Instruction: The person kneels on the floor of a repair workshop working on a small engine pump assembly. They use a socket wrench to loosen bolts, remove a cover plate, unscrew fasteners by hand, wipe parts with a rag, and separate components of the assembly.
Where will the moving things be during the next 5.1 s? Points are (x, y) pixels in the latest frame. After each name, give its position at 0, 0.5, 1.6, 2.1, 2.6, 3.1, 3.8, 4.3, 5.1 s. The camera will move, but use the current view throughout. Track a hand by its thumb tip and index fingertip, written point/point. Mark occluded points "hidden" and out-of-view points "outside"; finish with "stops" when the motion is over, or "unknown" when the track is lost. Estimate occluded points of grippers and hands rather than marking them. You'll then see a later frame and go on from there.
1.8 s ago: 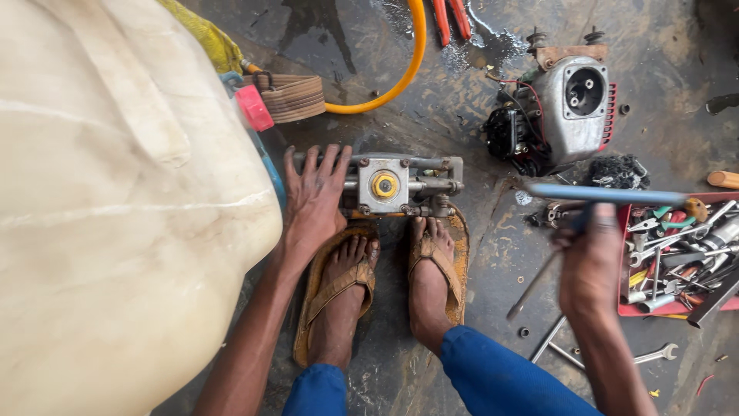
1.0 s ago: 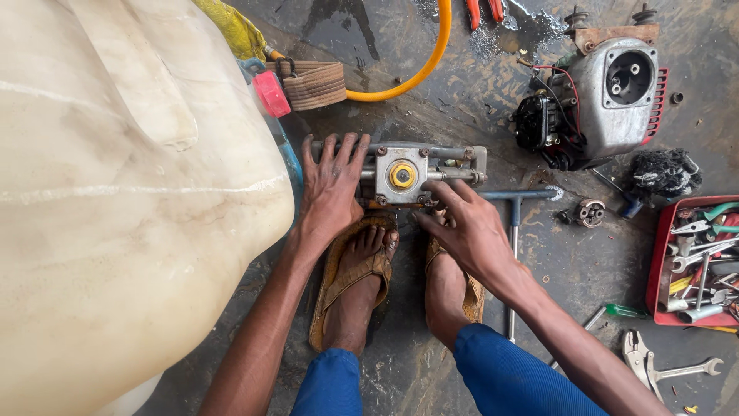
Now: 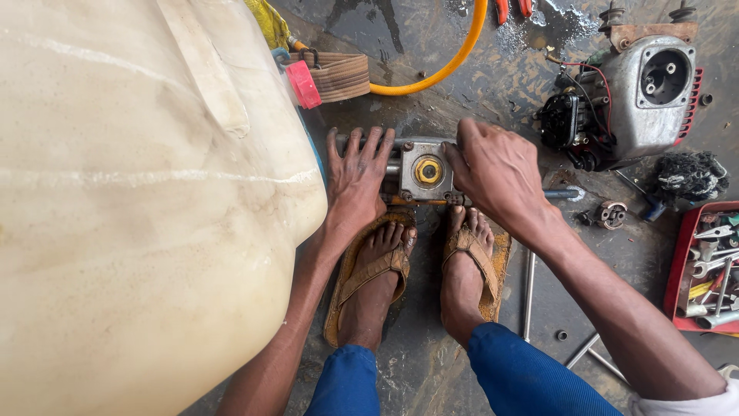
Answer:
right hand: (448, 151)/(471, 143) (449, 155)/(462, 137) (452, 154)/(467, 142) (480, 138)/(468, 152) (404, 152)/(423, 140) (406, 150)/(411, 139) (406, 151)/(421, 138) (406, 151)/(418, 137) (407, 158)/(420, 142)

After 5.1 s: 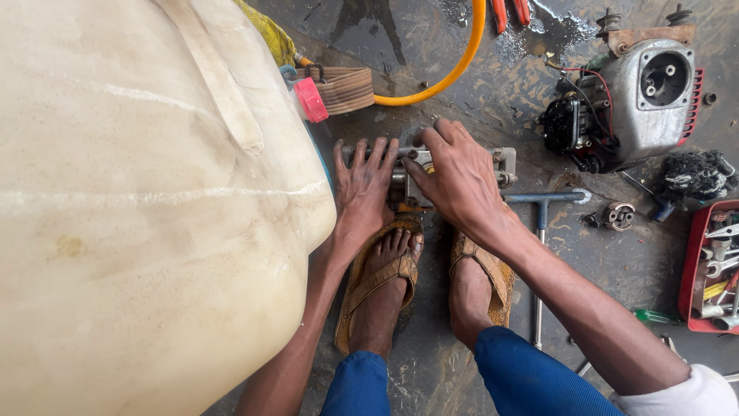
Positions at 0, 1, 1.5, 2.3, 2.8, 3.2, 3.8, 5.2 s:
metal pump assembly: (400, 179) (398, 176) (398, 176) (398, 177) (398, 176) (397, 177) (460, 173) (467, 177)
right hand: (412, 167)/(423, 151) (411, 162)/(424, 148) (418, 163)/(420, 146) (415, 164)/(416, 141) (410, 172)/(411, 146) (421, 143)/(429, 145) (407, 216)/(424, 200) (524, 225)/(526, 206)

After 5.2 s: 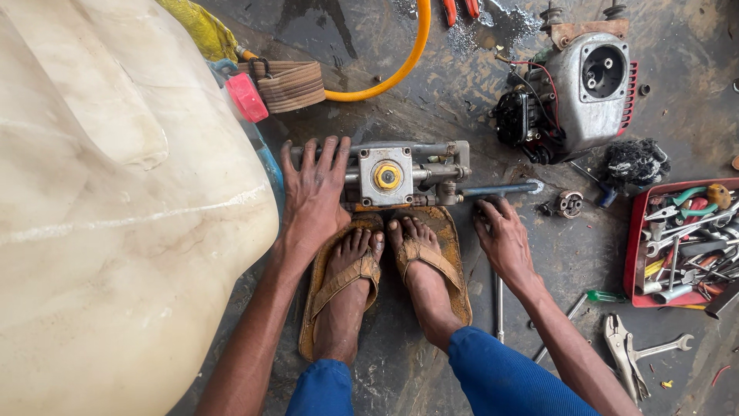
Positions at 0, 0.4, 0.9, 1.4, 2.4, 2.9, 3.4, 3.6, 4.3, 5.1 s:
square metal cover plate with yellow cap: (387, 176) (387, 176) (378, 177) (375, 179) (426, 159) (456, 152) (461, 160) (462, 163) (487, 165) (433, 155)
metal pump assembly: (418, 176) (415, 176) (351, 178) (348, 179) (379, 178) stops
right hand: (478, 221)/(479, 202) (489, 216)/(491, 198) (381, 218)/(362, 142) (382, 218)/(363, 148) (448, 174)/(418, 125) (496, 147)/(449, 125) (502, 145)/(448, 118) (504, 144)/(449, 124) (533, 178)/(478, 113) (452, 158)/(426, 126)

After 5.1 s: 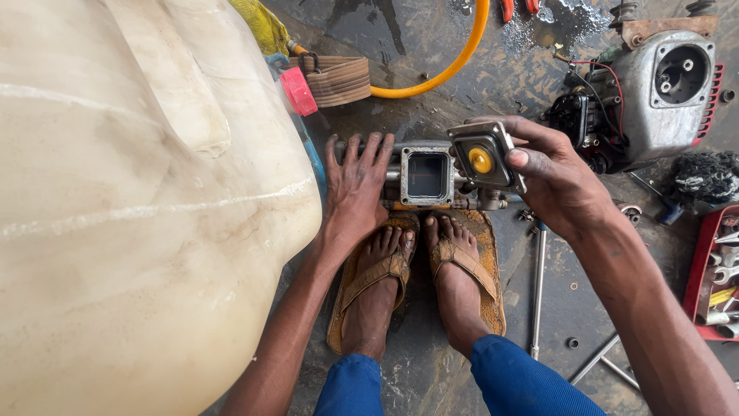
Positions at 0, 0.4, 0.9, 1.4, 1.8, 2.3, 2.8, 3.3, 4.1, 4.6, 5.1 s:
square metal cover plate with yellow cap: (485, 157) (493, 153) (517, 143) (513, 138) (509, 131) (507, 132) (506, 144) (514, 143) (497, 162) (428, 173) (423, 173)
metal pump assembly: (426, 176) (427, 175) (433, 169) (434, 161) (431, 156) (430, 157) (432, 166) (437, 169) (431, 174) (393, 177) (391, 177)
left hand: (372, 199)/(387, 133) (376, 202)/(388, 132) (386, 210)/(399, 125) (384, 199)/(398, 121) (377, 188)/(394, 117) (381, 189)/(394, 117) (381, 202)/(396, 126) (381, 206)/(399, 125) (373, 210)/(391, 131) (373, 201)/(388, 132) (376, 201)/(385, 132)
right hand: (510, 162)/(480, 127) (534, 128)/(492, 124) (562, 121)/(530, 120) (552, 120)/(518, 119) (548, 113)/(513, 115) (547, 111)/(513, 113) (546, 127)/(510, 128) (563, 125)/(518, 128) (530, 160)/(508, 127) (425, 216)/(411, 138) (420, 216)/(403, 137)

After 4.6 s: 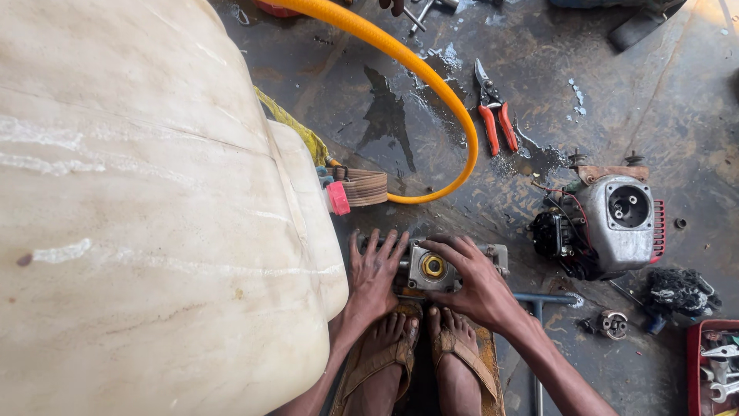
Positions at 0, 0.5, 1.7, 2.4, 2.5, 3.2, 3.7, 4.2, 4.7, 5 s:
metal pump assembly: (405, 268) (403, 268) (471, 268) (474, 271) (475, 272) (469, 282) (424, 280) (423, 272) stops
left hand: (388, 286)/(404, 234) (389, 287)/(401, 233) (398, 288)/(416, 231) (412, 296)/(429, 243) (411, 293)/(431, 243) (418, 295)/(437, 243) (415, 297)/(432, 241) stops
right hand: (431, 299)/(422, 240) (427, 298)/(416, 239) (536, 326)/(534, 302) (545, 323)/(544, 306) (544, 325)/(546, 308) (522, 284)/(523, 269) (491, 261)/(487, 249) (469, 246)/(482, 242) (475, 260)/(482, 249) (491, 265)/(484, 252)

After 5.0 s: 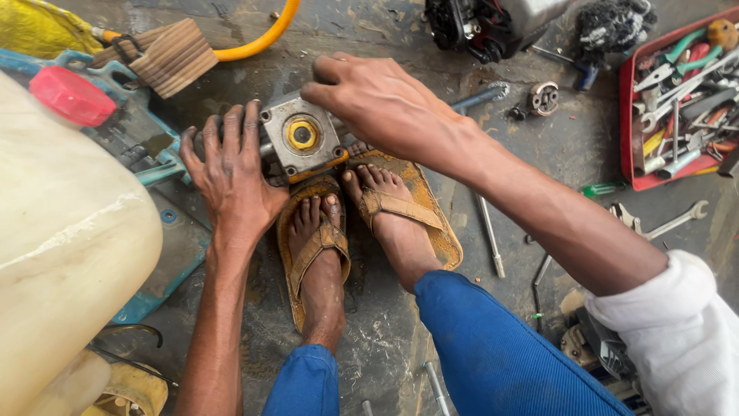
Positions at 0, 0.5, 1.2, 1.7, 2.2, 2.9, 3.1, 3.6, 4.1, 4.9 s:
metal pump assembly: (269, 154) (267, 152) (263, 153) (262, 154) (261, 153) (330, 122) (330, 121) (324, 122) (314, 128) (309, 119)
left hand: (278, 189)/(251, 104) (270, 187)/(247, 104) (267, 184)/(240, 104) (265, 185)/(239, 104) (268, 182)/(239, 101) (264, 186)/(237, 102) (259, 188)/(232, 107) (248, 189)/(223, 107) (245, 192)/(212, 111) (253, 192)/(206, 115)
right hand: (335, 106)/(314, 88) (317, 107)/(323, 88) (313, 105)/(315, 83) (315, 116)/(322, 91) (323, 110)/(299, 83) (304, 89)/(323, 74) (432, 74)/(440, 74) (420, 159)/(419, 142) (274, 203)/(254, 183) (250, 205)/(252, 185)

